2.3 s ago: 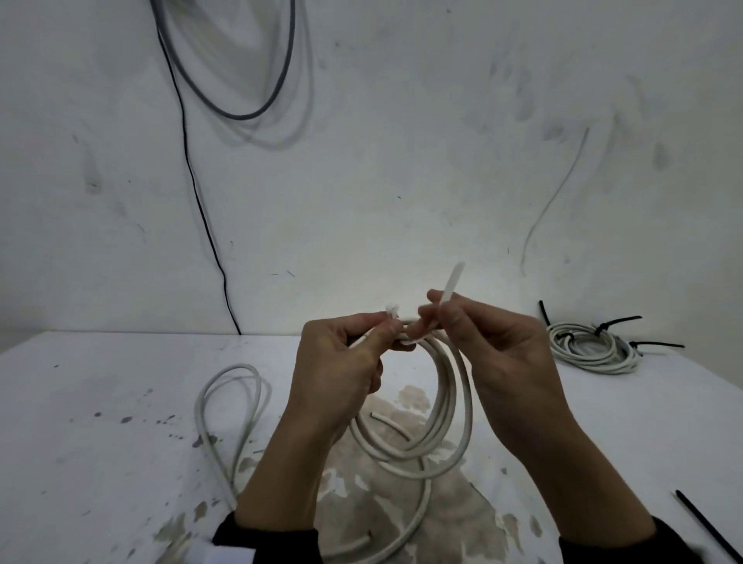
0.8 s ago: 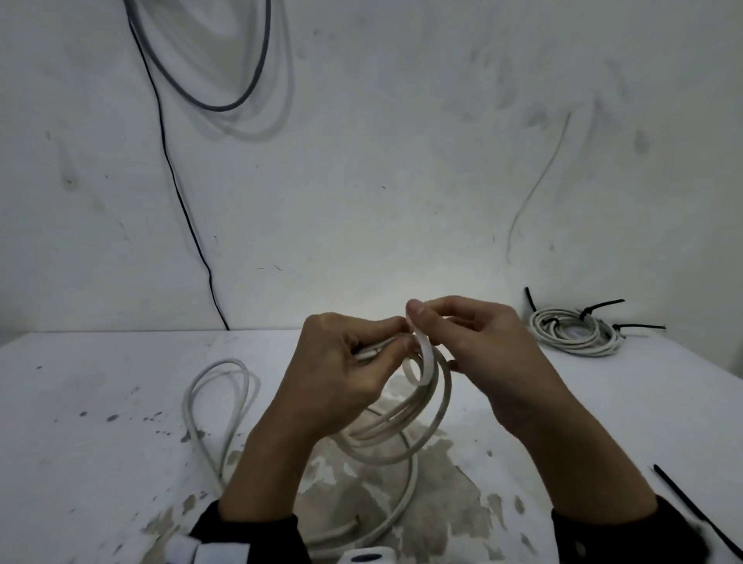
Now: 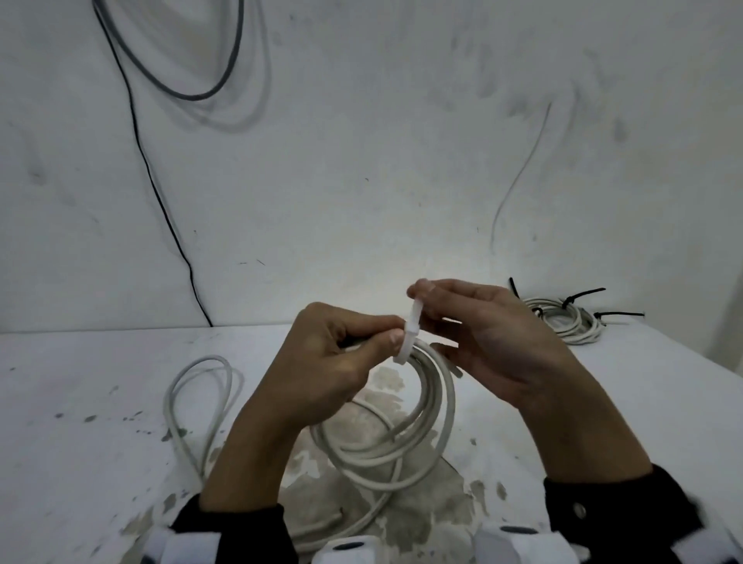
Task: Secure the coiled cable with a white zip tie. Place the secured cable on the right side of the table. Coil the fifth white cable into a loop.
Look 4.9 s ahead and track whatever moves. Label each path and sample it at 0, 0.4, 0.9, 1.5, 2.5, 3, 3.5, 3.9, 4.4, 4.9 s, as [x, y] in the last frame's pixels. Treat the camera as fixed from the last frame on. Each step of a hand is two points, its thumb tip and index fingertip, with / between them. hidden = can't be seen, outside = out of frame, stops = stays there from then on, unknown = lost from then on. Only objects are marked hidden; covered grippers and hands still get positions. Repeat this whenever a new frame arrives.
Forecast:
coiled white cable: [383, 416] [400, 429] [392, 397] [419, 336] hidden hidden [548, 323] stops
white zip tie: [411, 331] [433, 335] [397, 320] [464, 284] hidden hidden [513, 324] stops
white cable: [200, 448] [200, 448] [200, 448] [200, 448] [200, 448] [200, 448] [200, 448] [172, 542] [274, 392] [188, 365]
left hand: [398, 331]/[417, 311] [418, 349]/[431, 327] [386, 317]/[406, 309] [408, 317]/[410, 330] unknown
right hand: [418, 282]/[407, 301] [438, 294]/[441, 294] [412, 281]/[380, 323] [484, 259]/[464, 313] unknown

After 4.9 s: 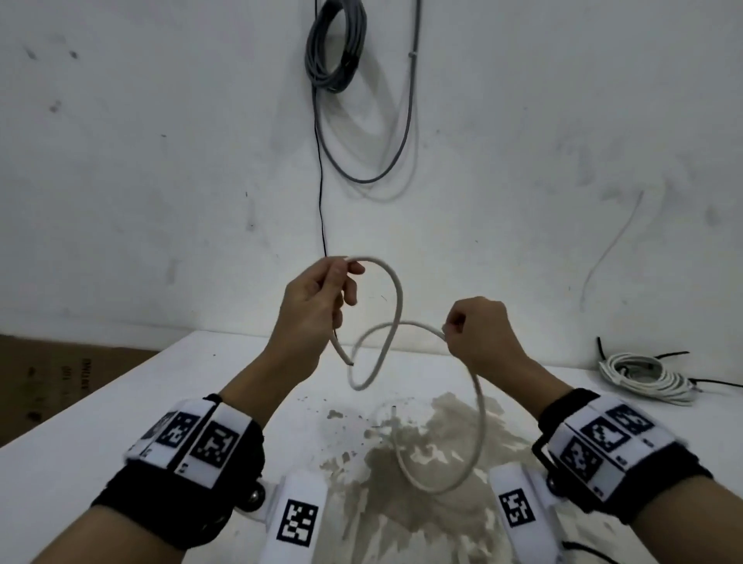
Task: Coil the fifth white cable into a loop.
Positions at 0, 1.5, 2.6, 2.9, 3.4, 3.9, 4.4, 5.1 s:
white cable: [404, 355] [413, 341] [438, 345] [419, 309] [357, 286] [375, 314] [384, 332] [372, 329]
left hand: [338, 259]/[363, 272] [406, 299]/[414, 334] [406, 297]/[424, 315] [371, 265]/[376, 277] [291, 202]/[308, 211] [399, 324]/[395, 302] [423, 345]/[406, 334] [333, 284]/[333, 304]
right hand: [447, 326]/[446, 328] [404, 339]/[406, 329] [441, 287]/[468, 333] [458, 294]/[445, 350] [427, 369]/[405, 342] [427, 344]/[417, 344] [425, 336]/[416, 334] [424, 389]/[420, 333]

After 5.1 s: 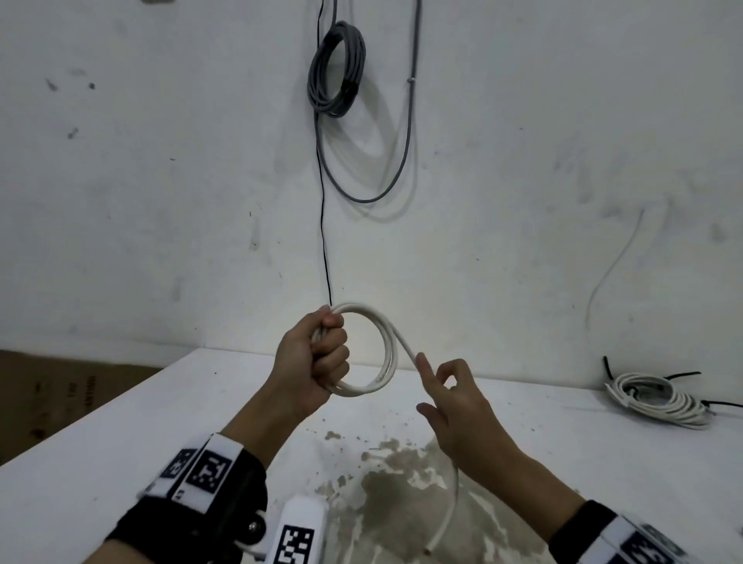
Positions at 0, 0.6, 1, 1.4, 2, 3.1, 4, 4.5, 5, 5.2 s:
white cable: [366, 351] [360, 358] [361, 340] [373, 336] [401, 392] [418, 402] [427, 391] [465, 381] [484, 383] [488, 392]
left hand: [328, 306]/[326, 326] [316, 286]/[332, 304] [334, 281]/[354, 302] [355, 290]/[379, 314] unknown
right hand: [421, 412]/[416, 354] [400, 415]/[376, 387] [379, 391]/[375, 381] [384, 387]/[406, 398] [433, 321]/[401, 330] [437, 334]/[443, 372] [443, 342]/[440, 357] [496, 341]/[487, 364] [524, 344]/[507, 362] [534, 355]/[508, 365]

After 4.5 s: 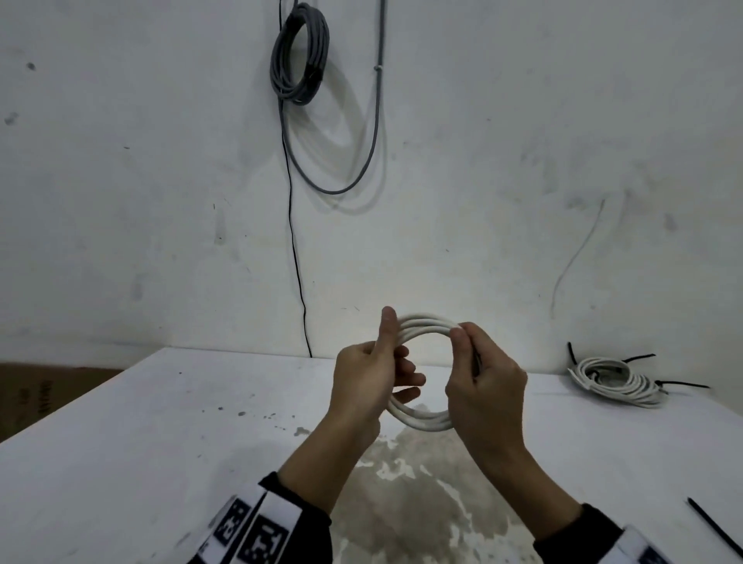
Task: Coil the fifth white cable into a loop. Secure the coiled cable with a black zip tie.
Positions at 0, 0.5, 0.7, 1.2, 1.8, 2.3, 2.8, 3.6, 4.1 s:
white cable: [427, 372] [445, 373] [449, 381] [471, 391] [591, 527] [614, 525] [504, 446] [486, 432] [489, 420]
black zip tie: [716, 526] [716, 526] [716, 526] [716, 526] [716, 526] outside [562, 394] [504, 370] [494, 360]
left hand: [392, 305]/[414, 351] [392, 309]/[424, 360] [395, 313]/[428, 357] [450, 332]/[460, 318] [602, 461]/[614, 457] [625, 461]/[645, 458] [499, 392]/[508, 385] [479, 380]/[486, 359] [476, 365]/[490, 359]
right hand: [457, 330]/[449, 354] [483, 333]/[468, 351] [494, 343]/[469, 354] [516, 365]/[496, 389] [742, 506]/outside [688, 460]/[686, 451] [521, 382]/[519, 378] [484, 369]/[482, 367] [489, 358]/[475, 345]

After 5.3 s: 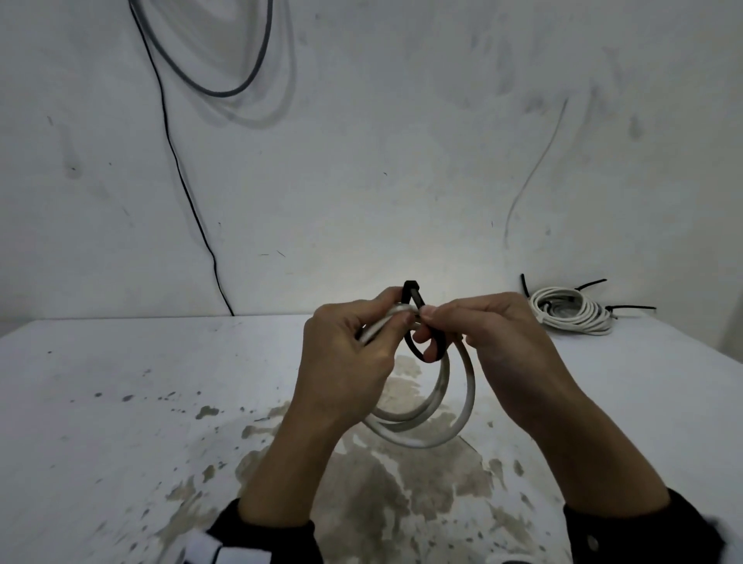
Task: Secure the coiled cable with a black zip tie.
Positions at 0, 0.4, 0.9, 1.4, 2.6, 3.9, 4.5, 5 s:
white cable: [414, 379] [409, 376] [405, 377] [414, 403] [390, 411] [436, 369] [432, 346] [438, 398]
black zip tie: [423, 326] [427, 321] [429, 317] [434, 338] [441, 319] [490, 271] [506, 276] [447, 292]
left hand: [415, 305]/[435, 294] [413, 312]/[424, 292] [415, 314]/[428, 293] [427, 330]/[442, 314] [421, 339]/[432, 339] [412, 281]/[415, 276] [371, 279]/[376, 349] [422, 300]/[445, 322]
right hand: [425, 307]/[411, 332] [428, 309]/[429, 337] [428, 292]/[415, 313] [457, 304]/[447, 298] [465, 306]/[439, 294] [483, 248]/[478, 259] [502, 261]/[496, 280] [436, 280]/[442, 290]

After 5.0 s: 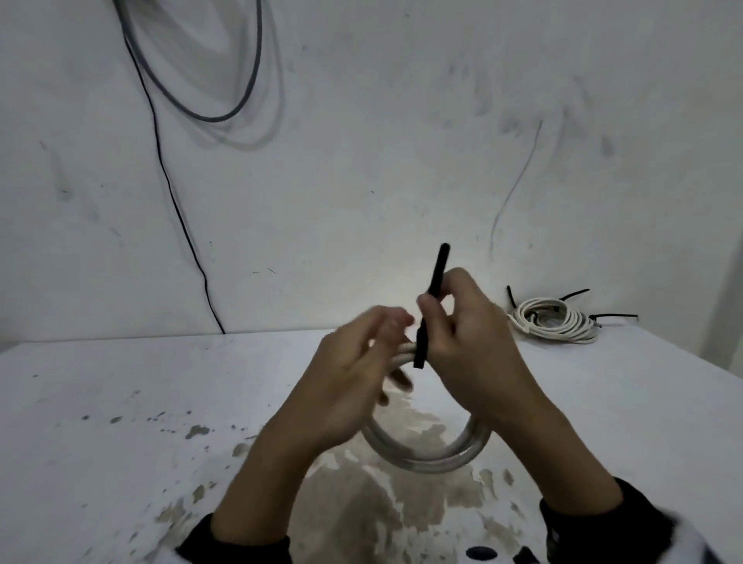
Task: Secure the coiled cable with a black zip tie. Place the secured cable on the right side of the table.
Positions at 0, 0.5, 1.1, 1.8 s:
white cable: [425, 407] [408, 425] [419, 441] [355, 352]
black zip tie: [431, 305] [445, 321] [420, 329] [323, 293]
left hand: [406, 312]/[429, 333] [445, 357]/[460, 363] [417, 323]/[432, 346] [312, 272]/[328, 296]
right hand: [421, 293]/[426, 303] [441, 297]/[455, 329] [428, 285]/[423, 325] [385, 345]/[377, 365]

